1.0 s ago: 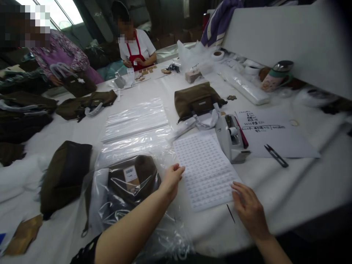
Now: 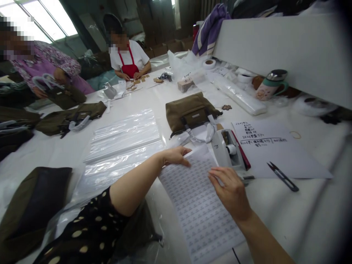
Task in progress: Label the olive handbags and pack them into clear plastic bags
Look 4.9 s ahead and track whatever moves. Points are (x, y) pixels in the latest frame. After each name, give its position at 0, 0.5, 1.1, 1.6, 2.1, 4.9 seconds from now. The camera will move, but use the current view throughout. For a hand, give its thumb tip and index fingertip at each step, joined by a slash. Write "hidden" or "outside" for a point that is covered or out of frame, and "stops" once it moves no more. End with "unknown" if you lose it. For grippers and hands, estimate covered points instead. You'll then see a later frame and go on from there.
olive handbag in clear plastic bag: (132, 233) (132, 233) (132, 233) outside (82, 257) hidden
white sheet of label stickers: (201, 205) (202, 210) (174, 218) stops
small white label sticker: hidden (200, 171) (185, 187) outside (56, 230) hidden
left hand: (195, 168)/(199, 161) (197, 176)/(205, 156) (140, 234)/(154, 207) outside outside/(51, 254) unknown
right hand: (212, 177)/(209, 173) (203, 174)/(203, 172) (183, 190)/(185, 189) outside/(19, 262) (57, 227)/(61, 230) unknown

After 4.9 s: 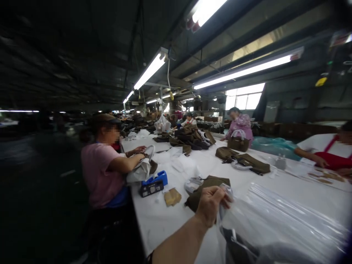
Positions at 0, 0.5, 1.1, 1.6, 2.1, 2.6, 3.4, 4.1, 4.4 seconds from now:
olive handbag in clear plastic bag: (264, 246) outside outside outside outside outside outside outside outside
left hand: (227, 190)/(232, 204) (215, 183)/(221, 181) (240, 156)/(243, 163) outside outside outside outside outside outside

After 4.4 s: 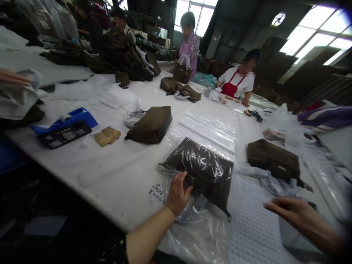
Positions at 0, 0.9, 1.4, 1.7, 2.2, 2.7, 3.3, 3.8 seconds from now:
olive handbag in clear plastic bag: (199, 172) (203, 172) (209, 182) (203, 192) (199, 191) (196, 184) (200, 188) (193, 193)
left hand: (189, 187)/(186, 173) (184, 191)/(193, 184) (168, 228)/(170, 227) (157, 219)/(158, 222) (191, 218)/(192, 197) (185, 209)/(191, 195) (186, 212)/(194, 201) (187, 215)/(194, 202)
right hand: (244, 198)/(253, 206) (233, 236)/(221, 233) (231, 235)/(223, 231) (215, 232)/(218, 230) (221, 241)/(227, 229) unknown

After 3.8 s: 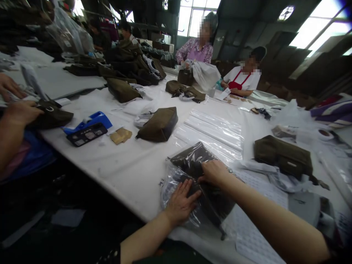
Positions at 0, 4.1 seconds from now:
olive handbag with wrapped handles and tag: (158, 125) (191, 165)
left hand: (194, 203)/(200, 192) (218, 117)/(217, 118)
right hand: (199, 179)/(204, 171) (241, 190)/(256, 168)

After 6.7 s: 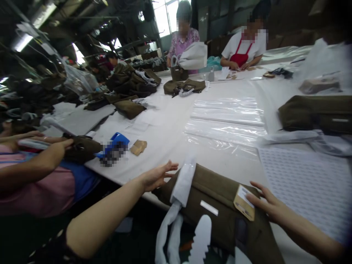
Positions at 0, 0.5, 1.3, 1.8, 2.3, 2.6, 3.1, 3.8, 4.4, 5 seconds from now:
olive handbag with wrapped handles and tag: (217, 209) (226, 181) (219, 172) (217, 174) (215, 172) (217, 172) (217, 172) (215, 170) stops
left hand: (170, 161)/(179, 167) (191, 178)/(187, 161) (202, 181)/(201, 183) (201, 192)/(204, 193) (198, 185)/(201, 187) (203, 193)/(207, 191) (203, 190)/(205, 191) (199, 186)/(200, 190) (205, 186)/(201, 180) (188, 168)/(182, 158)
right hand: (245, 190)/(248, 182) (246, 169)/(244, 162) (208, 190)/(208, 184) (208, 192)/(208, 185) (207, 191)/(207, 183) (210, 193)/(207, 183) (208, 190)/(207, 183) (204, 181)/(209, 183) (206, 176)/(207, 180) (248, 180)/(254, 176)

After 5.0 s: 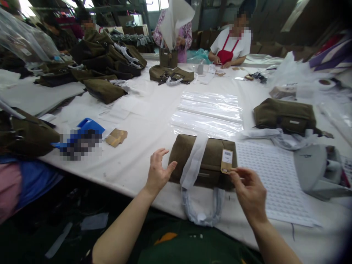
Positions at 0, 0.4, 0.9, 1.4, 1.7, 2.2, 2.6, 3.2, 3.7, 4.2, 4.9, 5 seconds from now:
olive handbag with wrapped handles and tag: (203, 161) (207, 165) (211, 179) (211, 175) (215, 173) (212, 173) (215, 173) (214, 173) (216, 172) (216, 172) (216, 171) (215, 169)
left hand: (175, 160)/(169, 150) (199, 150)/(193, 137) (209, 171)/(210, 160) (214, 159)/(211, 164) (225, 162)/(226, 154) (224, 149)/(225, 147) (219, 161)/(220, 156) (231, 155)/(234, 155) (226, 169)/(219, 171) (217, 183)/(220, 175) (216, 183)/(216, 186) (217, 188)/(224, 186)
right hand: (231, 171)/(235, 167) (221, 153)/(225, 142) (223, 165)/(228, 156) (221, 161)/(227, 152) (225, 157)/(228, 152) stops

